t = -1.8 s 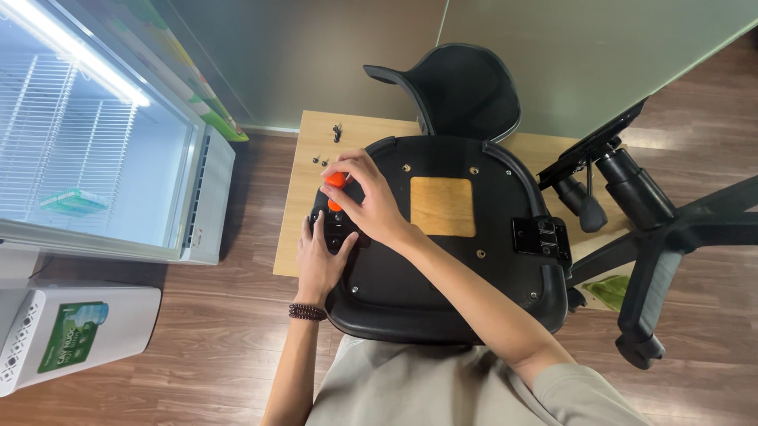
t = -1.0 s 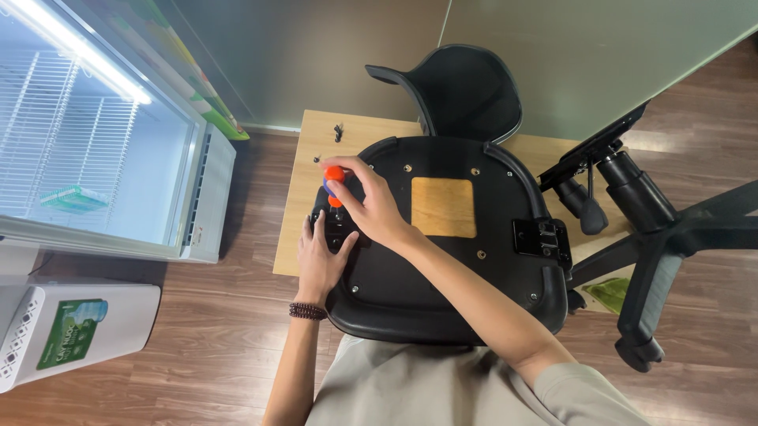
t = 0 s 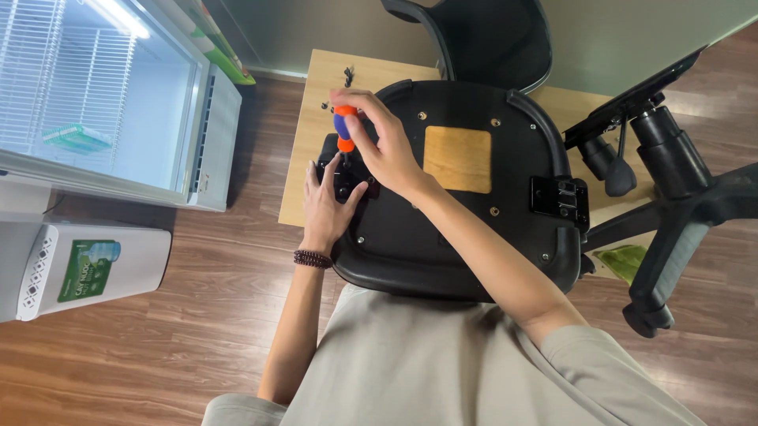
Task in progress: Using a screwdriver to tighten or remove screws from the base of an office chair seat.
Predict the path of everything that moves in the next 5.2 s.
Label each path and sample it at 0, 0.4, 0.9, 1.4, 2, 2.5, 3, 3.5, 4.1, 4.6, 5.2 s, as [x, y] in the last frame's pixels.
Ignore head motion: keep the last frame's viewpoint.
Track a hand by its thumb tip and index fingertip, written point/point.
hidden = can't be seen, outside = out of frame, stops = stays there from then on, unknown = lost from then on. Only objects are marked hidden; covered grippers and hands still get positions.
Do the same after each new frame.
right hand: [343, 118]/[335, 101] [338, 126]/[334, 112] [335, 126]/[338, 107] [335, 129]/[343, 112] [338, 123]/[329, 111] [330, 137]/[335, 122] [337, 128]/[340, 112] [336, 130]/[342, 110] [338, 130]/[345, 117] [330, 136]/[340, 115] [336, 132]/[340, 114]

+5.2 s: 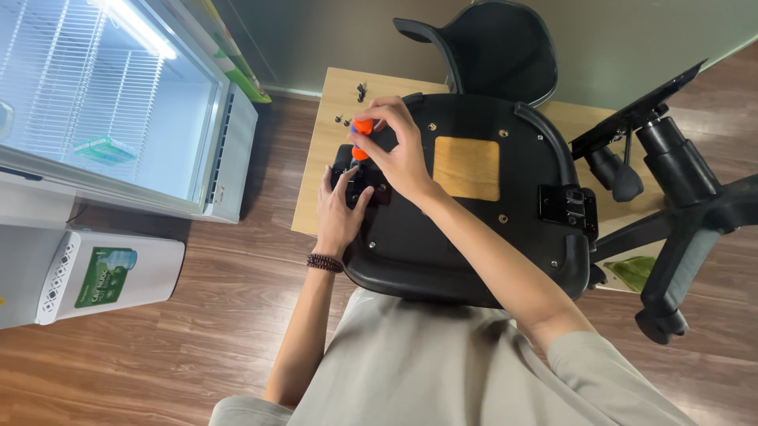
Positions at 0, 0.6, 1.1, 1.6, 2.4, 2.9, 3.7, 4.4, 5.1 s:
right hand: [353, 137]/[357, 119] [355, 134]/[362, 113] [351, 138]/[352, 115] [357, 135]/[352, 117] [348, 145]/[356, 129] [355, 142]/[357, 124] [350, 150]/[353, 136] [359, 146]/[353, 133] [366, 143]/[360, 128]

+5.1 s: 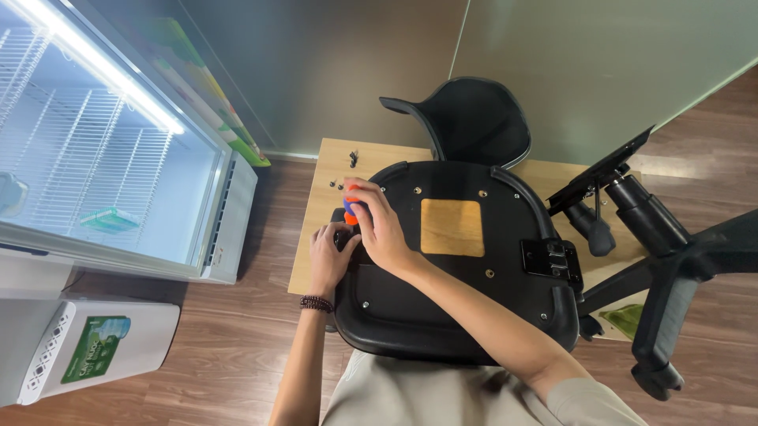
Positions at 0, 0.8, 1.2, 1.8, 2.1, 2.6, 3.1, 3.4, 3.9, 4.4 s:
orange and blue screwdriver: [352, 208] [354, 212] [377, 191] [406, 202] [408, 199] [418, 197] [417, 196] [417, 196] [418, 195] [409, 194]
left hand: [357, 237]/[347, 230] [357, 239]/[347, 236] [358, 234]/[346, 230] [338, 196]/[332, 194] [334, 194]/[332, 194] [330, 196]/[327, 193] [332, 196]/[324, 190] [339, 187]/[340, 176] [346, 183]/[349, 184] [324, 179]/[319, 169]
right hand: [354, 206]/[348, 193] [353, 210]/[343, 188] [377, 187]/[375, 161] [409, 199]/[409, 175] [417, 198]/[419, 174] [429, 197]/[431, 174] [428, 194]/[430, 172] [429, 193]/[431, 171] [428, 194]/[432, 173] [415, 197]/[421, 168]

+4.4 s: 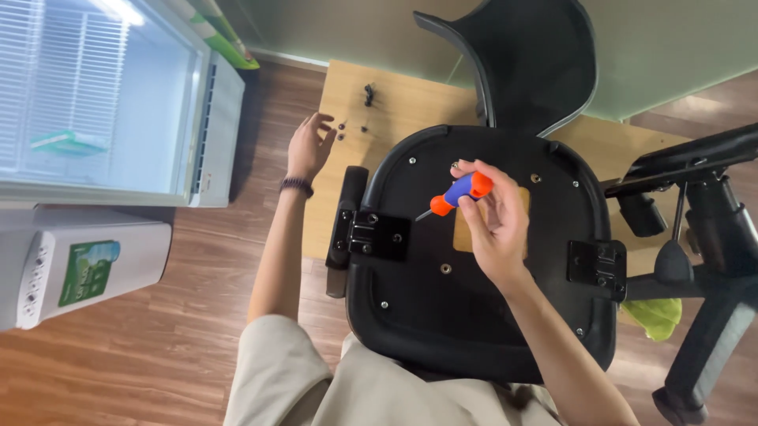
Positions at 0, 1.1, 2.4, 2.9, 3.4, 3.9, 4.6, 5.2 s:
orange and blue screwdriver: [456, 195] [386, 257] [357, 264] [360, 270] [343, 270] [452, 265] [693, 278] [697, 281]
left hand: [336, 133]/[330, 120] [377, 264]/[323, 231] [375, 266]/[327, 232] [375, 269]/[328, 234] [373, 271]/[336, 237] [376, 272]/[331, 260] [368, 275]/[334, 265] [367, 276]/[333, 267]
right hand: [462, 199]/[477, 164] [384, 257]/[388, 223] [344, 259]/[340, 240] [350, 266]/[334, 250] [326, 279]/[316, 253] [442, 263]/[468, 232] [698, 267]/[738, 251] [712, 271]/[750, 256]

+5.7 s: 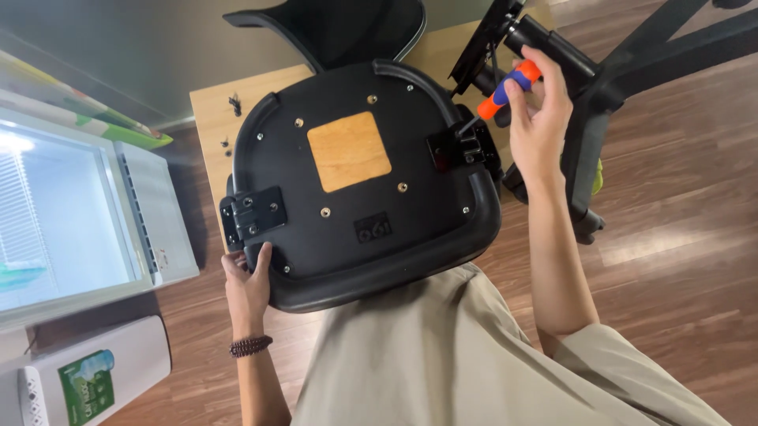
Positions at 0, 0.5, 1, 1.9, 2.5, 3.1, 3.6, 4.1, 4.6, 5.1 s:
orange and blue screwdriver: [503, 95] [497, 92] [492, 103] [496, 106] [489, 105] [492, 101] [486, 101] [485, 101] [489, 100] [491, 102]
right hand: [509, 80]/[523, 49] [497, 82]/[509, 49] [481, 100]/[501, 69] [496, 93]/[503, 69] [479, 105]/[490, 65] [497, 95]/[497, 61] [491, 94]/[496, 62] [496, 88]/[495, 62] [496, 85]/[501, 66] [495, 88]/[503, 67]

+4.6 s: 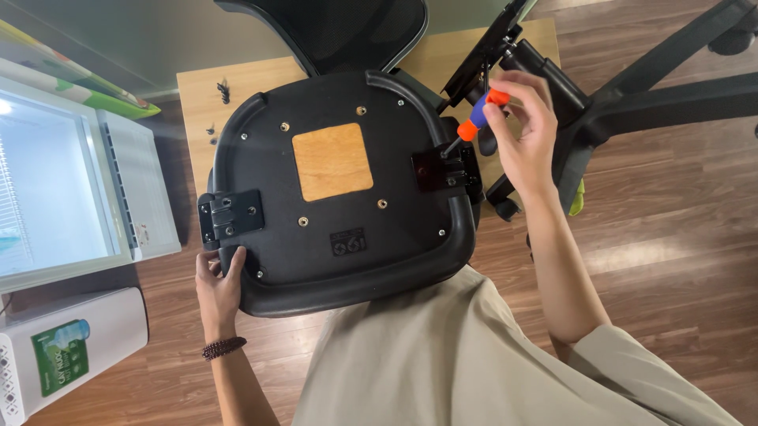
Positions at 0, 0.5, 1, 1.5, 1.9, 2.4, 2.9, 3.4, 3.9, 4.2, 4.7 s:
right hand: [486, 105]/[492, 85] [485, 106]/[495, 86] [492, 102]/[495, 83] [491, 99]/[483, 80] [493, 102]/[494, 85] [505, 102]/[509, 87] [496, 105]/[501, 83] [489, 110]/[506, 83] [492, 107]/[501, 91] [485, 111]/[503, 98] [494, 105]/[503, 76]

